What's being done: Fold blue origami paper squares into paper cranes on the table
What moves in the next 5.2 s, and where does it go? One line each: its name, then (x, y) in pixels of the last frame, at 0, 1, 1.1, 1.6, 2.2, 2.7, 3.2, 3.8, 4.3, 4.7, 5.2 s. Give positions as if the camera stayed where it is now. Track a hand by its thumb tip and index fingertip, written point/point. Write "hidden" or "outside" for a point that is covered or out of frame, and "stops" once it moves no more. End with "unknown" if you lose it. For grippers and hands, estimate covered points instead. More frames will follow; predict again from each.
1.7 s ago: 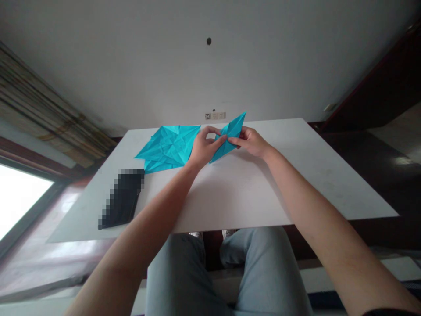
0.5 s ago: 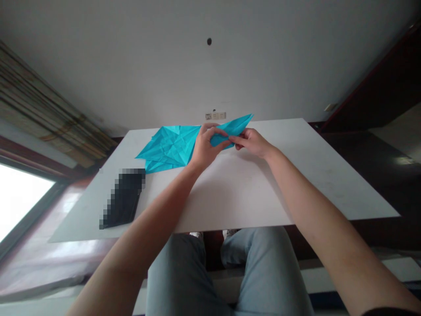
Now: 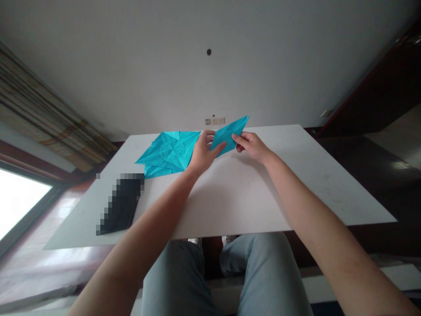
blue origami paper crane: (228, 137) (234, 150) (233, 151) (230, 144) (232, 143) (223, 138) (227, 142) (227, 140) (227, 140) (227, 138) (228, 135)
left hand: (227, 143)/(217, 136) (229, 141)/(226, 143) (231, 147)/(227, 143) (228, 143)/(223, 141) (227, 138)/(222, 142) (223, 139)/(218, 138) (226, 141)/(222, 130) (226, 141)/(217, 140) (227, 140)/(217, 139) (226, 142)/(219, 142) (226, 141)/(222, 142)
right hand: (231, 134)/(237, 146) (230, 149)/(234, 148) (230, 151)/(234, 150) (230, 144)/(227, 141) (226, 140)/(230, 142) (231, 131)/(230, 141) (226, 140)/(230, 142) (226, 141)/(229, 141) (225, 141)/(228, 140) (223, 143)/(226, 140) (222, 142)/(227, 142)

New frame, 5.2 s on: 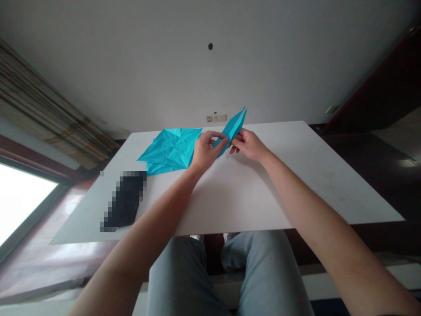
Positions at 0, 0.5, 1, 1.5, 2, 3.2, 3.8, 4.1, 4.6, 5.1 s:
blue origami paper crane: (231, 132) (228, 135) (229, 140) (229, 143) (226, 140) (225, 135) (222, 137) (229, 137) stops
left hand: (229, 138)/(225, 139) (230, 138)/(220, 140) (225, 135)/(226, 133) (223, 134)/(225, 132) (226, 134)/(224, 138) (226, 133)/(217, 134) (219, 127)/(216, 137) (228, 137)/(221, 143) (227, 141)/(219, 145) (228, 147)/(219, 146)
right hand: (224, 138)/(229, 138) (227, 137)/(231, 140) (229, 134)/(234, 129) (232, 136)/(231, 131) (229, 138)/(233, 136) (226, 138)/(229, 141) (229, 137)/(233, 141) (237, 126)/(240, 132) (237, 128)/(241, 125) (230, 139)/(237, 135)

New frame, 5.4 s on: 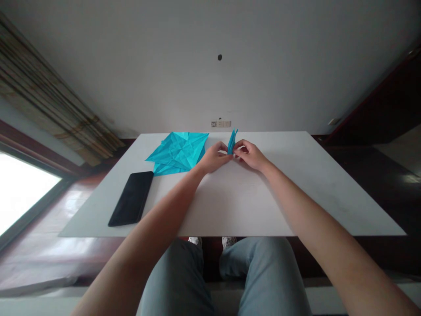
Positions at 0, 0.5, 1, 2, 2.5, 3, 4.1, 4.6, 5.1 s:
right hand: (231, 151)/(236, 150) (231, 149)/(235, 150) (233, 147)/(236, 147) (234, 148)/(233, 148) (229, 154)/(232, 148) (232, 147)/(233, 141) (231, 150)/(234, 151) (231, 150)/(235, 150) (234, 147)/(238, 148)

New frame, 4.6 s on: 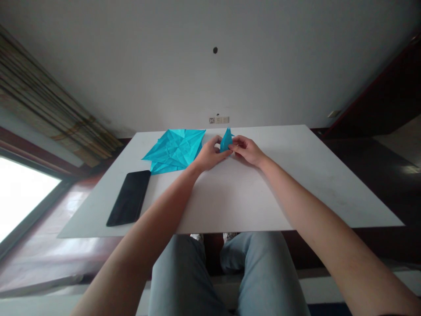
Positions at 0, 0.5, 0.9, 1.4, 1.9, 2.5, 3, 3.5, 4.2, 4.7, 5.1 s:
left hand: (233, 151)/(225, 147) (230, 146)/(223, 145) (227, 146)/(218, 138) (230, 147)/(223, 140) (223, 138)/(226, 144) (228, 147)/(221, 140) (223, 141)/(228, 142) (232, 141)/(234, 139) (227, 139)/(222, 131) (224, 139)/(225, 140) (228, 140)/(218, 133)
right hand: (228, 146)/(232, 146) (230, 143)/(236, 144) (229, 144)/(237, 139) (230, 142)/(235, 137) (231, 142)/(231, 141) (229, 145)/(234, 139) (230, 145)/(229, 143) (230, 140)/(237, 131) (229, 141)/(233, 127) (232, 138)/(230, 141) (228, 141)/(234, 135)

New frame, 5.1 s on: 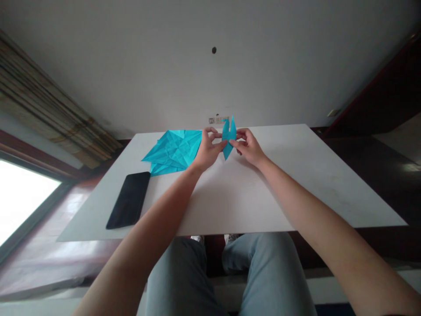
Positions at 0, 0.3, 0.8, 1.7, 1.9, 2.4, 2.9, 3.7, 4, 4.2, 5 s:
blue origami paper crane: (229, 139) (231, 138) (227, 148) (233, 140) (231, 144) (247, 134) (295, 135) (295, 130) stops
creased blue paper square: (174, 149) (174, 149) (174, 149) (174, 149) (174, 149) (174, 149) (174, 149) (174, 149) (176, 144) (198, 126) (232, 144)
left hand: (228, 141)/(218, 134) (227, 134)/(220, 131) (223, 130)/(220, 132) (228, 146)/(225, 136) (231, 148)/(227, 138) (229, 159)/(225, 139) (229, 155)/(228, 155) (241, 170)/(239, 169) (238, 167)/(238, 163) (238, 164)/(236, 166) (222, 143)/(216, 139)
right hand: (228, 141)/(234, 135) (229, 141)/(233, 142) (226, 149)/(232, 148) (236, 134)/(239, 136) (233, 138)/(237, 139) (253, 126)/(255, 128) (300, 130)/(305, 128) (197, 136)/(210, 145) (190, 133)/(197, 132) (210, 110)/(214, 117) (250, 136)/(256, 137)

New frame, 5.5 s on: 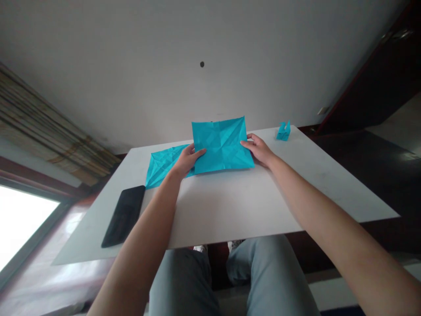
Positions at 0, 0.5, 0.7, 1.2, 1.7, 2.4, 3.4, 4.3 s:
creased blue paper square: (222, 146) (223, 154) (224, 154) (225, 169) (224, 147) (224, 148) (220, 157) (225, 160)
left hand: (208, 149)/(207, 144) (203, 150)/(203, 148) (198, 146)/(203, 151) (224, 160)/(218, 164) (217, 145)/(212, 152) (214, 147)/(211, 148) (216, 149)/(213, 146) (222, 160)/(218, 148)
right hand: (239, 142)/(243, 140) (242, 144)/(242, 143) (243, 139)/(240, 142) (234, 148)/(233, 135) (227, 150)/(225, 149) (230, 147)/(230, 146) (235, 146)/(231, 148) (229, 156)/(230, 145)

